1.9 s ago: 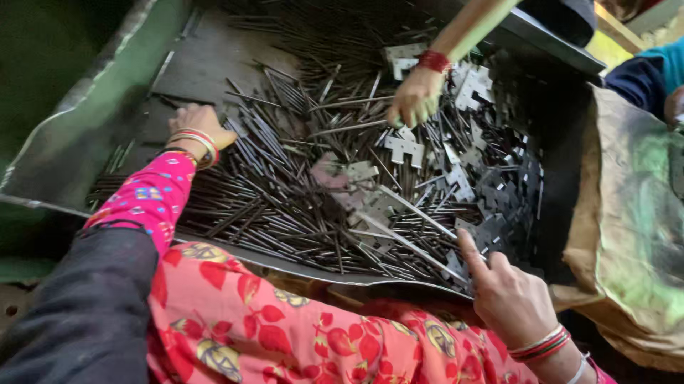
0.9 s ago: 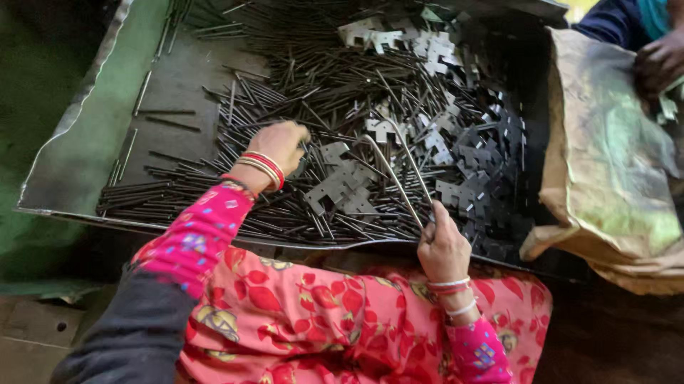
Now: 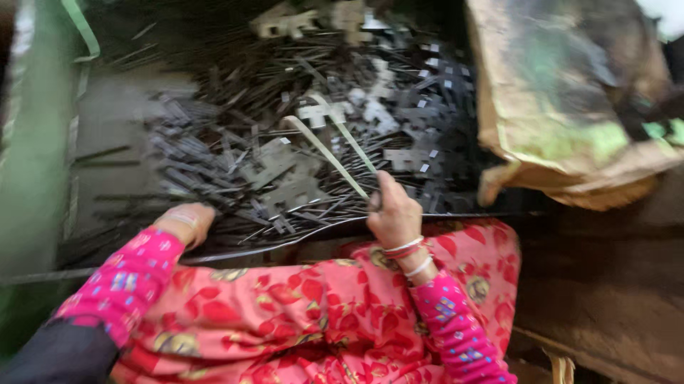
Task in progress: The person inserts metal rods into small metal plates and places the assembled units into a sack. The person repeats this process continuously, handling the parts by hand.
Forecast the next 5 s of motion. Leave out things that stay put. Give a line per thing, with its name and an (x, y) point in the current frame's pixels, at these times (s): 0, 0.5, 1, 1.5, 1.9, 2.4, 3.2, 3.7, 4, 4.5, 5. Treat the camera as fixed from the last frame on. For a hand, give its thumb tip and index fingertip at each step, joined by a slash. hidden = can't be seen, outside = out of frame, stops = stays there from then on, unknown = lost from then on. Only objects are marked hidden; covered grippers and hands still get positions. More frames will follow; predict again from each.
long metal tongs: (342, 155) (239, 176) (179, 234) stops
notched metal hinge plate: (198, 153) (153, 145) (215, 150) (266, 155) (257, 160) (234, 134) (302, 165) (299, 169) (294, 165) (452, 92) (575, 70)
notched metal hinge plate: hidden (416, 160) (400, 155) (383, 149) (358, 165) (235, 155) (314, 167) (309, 174) (306, 174) (457, 98) (580, 75)
notched metal hinge plate: (291, 192) (291, 192) (291, 192) (291, 192) (291, 192) (291, 192) hidden hidden hidden hidden (286, 161)
left hand: (194, 251)/(197, 236) (143, 132)/(147, 136) (244, 160)/(236, 151) (269, 162)/(256, 158) (282, 172)/(276, 164) (227, 150)/(241, 124) (304, 182)/(303, 167) (288, 167)/(302, 175) (293, 174)/(296, 164) (296, 191)/(286, 175) (299, 180)/(290, 170)
right hand: (377, 193)/(379, 172) (262, 215)/(279, 180) (374, 163)/(388, 152) (400, 153)/(401, 142) (355, 178)/(352, 169) (328, 208)/(326, 206) (309, 183)/(316, 192) (294, 196)/(309, 202) (323, 187)/(323, 179) (461, 110)/(466, 104) (584, 64)/(602, 56)

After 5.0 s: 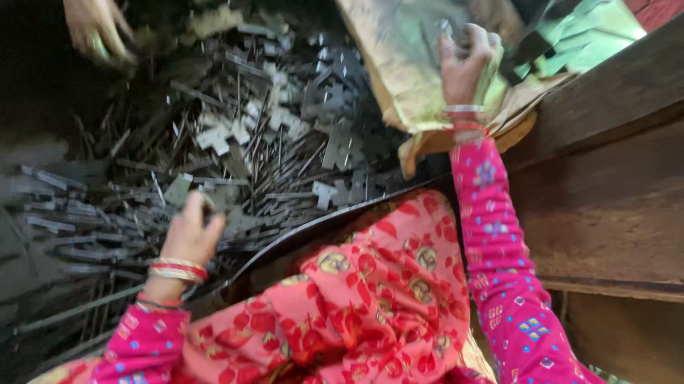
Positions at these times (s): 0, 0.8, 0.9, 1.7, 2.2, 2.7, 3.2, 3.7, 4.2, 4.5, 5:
notched metal hinge plate: (201, 198) (253, 222) (251, 226) (171, 212) (196, 212) (259, 190) (429, 33) (437, 29) hidden hidden hidden
notched metal hinge plate: (340, 144) (308, 169) (302, 157) (286, 174) (217, 229) (271, 189) (437, 34) (445, 32) hidden hidden hidden
notched metal hinge plate: hidden hidden hidden hidden hidden hidden (90, 204) (229, 235) (150, 201) (202, 208) (119, 223)
notched metal hinge plate: hidden hidden hidden hidden hidden hidden (352, 195) (352, 195) (345, 194) (342, 193) (338, 188)
left hand: (224, 212)/(210, 205) (238, 228)/(241, 223) (237, 230)/(240, 228) (183, 198)/(199, 195) (192, 207)/(215, 194) (206, 220)/(196, 216) (48, 187)/(56, 185) (219, 208)/(249, 211) (173, 202)/(163, 212) (221, 222)/(203, 223) (135, 194)/(151, 190)
right hand: (455, 33)/(468, 23) (330, 166)/(325, 163) (322, 168)/(323, 163) (302, 183)/(300, 179) (245, 221)/(246, 204) (280, 199)/(274, 188) (438, 36)/(442, 30) (334, 149)/(347, 148) (347, 205)/(345, 180) (346, 211)/(343, 189) (331, 205)/(327, 180)

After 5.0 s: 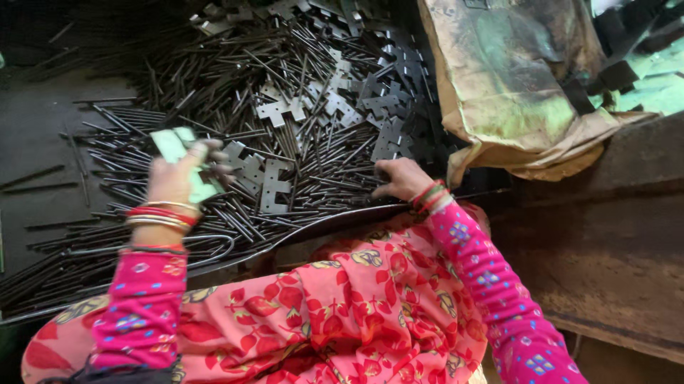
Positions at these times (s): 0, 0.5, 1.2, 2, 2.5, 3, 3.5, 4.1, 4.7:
notched metal hinge plate: (187, 165) (265, 189) (376, 110) (512, 56) (512, 56) (512, 56) hidden hidden hidden
notched metal hinge plate: (382, 179) (279, 193) (387, 106) (526, 53) (526, 53) (526, 53) hidden hidden hidden
notched metal hinge plate: (276, 187) (279, 184) (283, 182) (271, 158) (275, 179) (224, 139) (248, 181) (318, 169) (362, 150)
notched metal hinge plate: hidden hidden hidden (398, 147) (379, 152) (364, 150) (260, 183) (328, 169) (369, 154)
thin metal rod: hidden hidden hidden hidden hidden (263, 166) (264, 179) (332, 163) hidden
left hand: (205, 142)/(219, 141) (261, 160)/(287, 166) (279, 166)/(269, 165) (232, 149)/(253, 143) (266, 189)/(270, 179) (235, 139)/(250, 144) (226, 154)/(268, 160) (247, 153)/(227, 145) (266, 161)/(253, 152)
right hand: (371, 194)/(372, 169) (305, 153)/(314, 129) (394, 130)/(396, 126) (391, 117)/(406, 118) (371, 148)/(382, 136) (369, 161)/(374, 157) (266, 220)/(270, 199) (329, 181)/(326, 174) (376, 173)/(377, 161)

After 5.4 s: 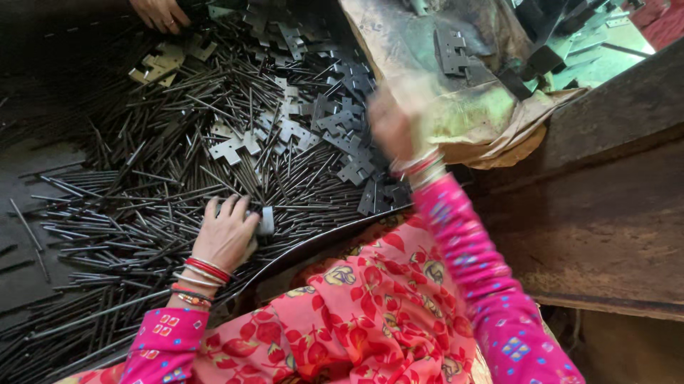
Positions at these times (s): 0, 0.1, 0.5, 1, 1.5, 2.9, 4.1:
notched metal hinge plate: (262, 221) (264, 209) (119, 196) (245, 217) (178, 210) (225, 225) (442, 53)
notched metal hinge plate: hidden hidden hidden (300, 174) (282, 180) (237, 222) (450, 54)
notched metal hinge plate: hidden hidden (205, 253) (205, 253) (205, 253) hidden (229, 223)
left hand: (252, 238)/(252, 215) (258, 228)/(253, 208) (104, 189)/(126, 178) (236, 220)/(235, 218) (191, 198)/(207, 195) (225, 206)/(247, 202) (250, 229)/(232, 214)
right hand: (383, 104)/(386, 107) (338, 134)/(345, 132) (334, 146)/(342, 144) (308, 184)/(309, 161) (295, 180)/(294, 172) (260, 221)/(256, 194) (381, 88)/(383, 89)

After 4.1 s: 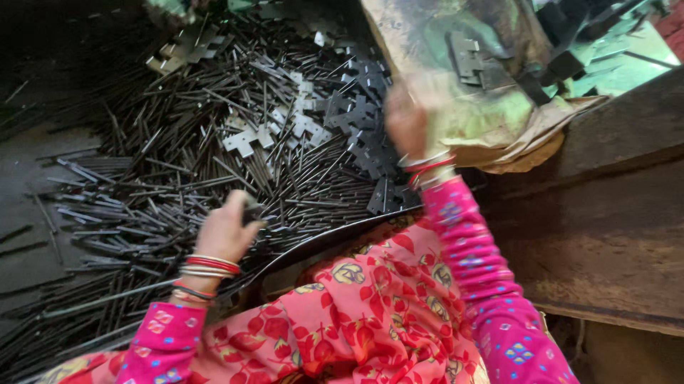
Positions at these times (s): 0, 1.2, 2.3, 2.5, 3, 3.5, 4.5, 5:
long metal tongs: (118, 301) (118, 301) (118, 301) (118, 301) (118, 301) (118, 301) (92, 271) (50, 292)
notched metal hinge plate: (251, 211) (202, 195) (190, 215) (239, 208) (453, 55) hidden hidden hidden
notched metal hinge plate: hidden hidden (243, 212) (265, 208) (461, 58) hidden hidden hidden
left hand: (263, 221)/(247, 205) (229, 198)/(219, 194) (221, 184)/(248, 175) (232, 180)/(259, 186) (246, 199)/(255, 195) (32, 229)/(46, 216) outside outside
right hand: (401, 90)/(402, 91) (310, 193)/(315, 189) (262, 209)/(258, 196) (273, 206)/(268, 201) (466, 48)/(486, 46) (253, 222)/(250, 198) (142, 262)/(142, 256) (115, 271)/(88, 259)

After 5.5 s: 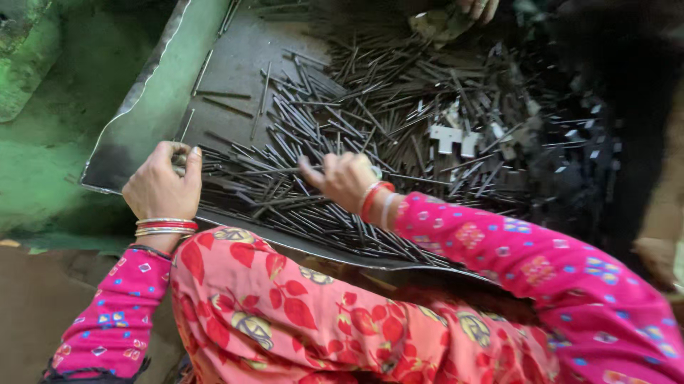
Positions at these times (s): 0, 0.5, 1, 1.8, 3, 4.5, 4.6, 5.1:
long metal tongs: (273, 187) (405, 177) (334, 221) (394, 200) (443, 214) (537, 224) (558, 214) (596, 244)
notched metal hinge plate: hidden hidden hidden hidden hidden (416, 192) (416, 192) (404, 181)
left hand: (194, 147)/(183, 153) (210, 151)/(199, 156) (210, 148)/(199, 152) (211, 155)/(203, 157) (208, 150)/(199, 154) (258, 144)/(245, 135) (311, 152)/(303, 134) (417, 221)/(427, 205)
right hand: (326, 174)/(300, 158) (458, 175)/(429, 147) (389, 219)/(360, 192) (465, 204)/(432, 169) (502, 246)/(494, 202) (548, 281)/(567, 254) (557, 265)/(588, 243) (494, 216)/(512, 191)

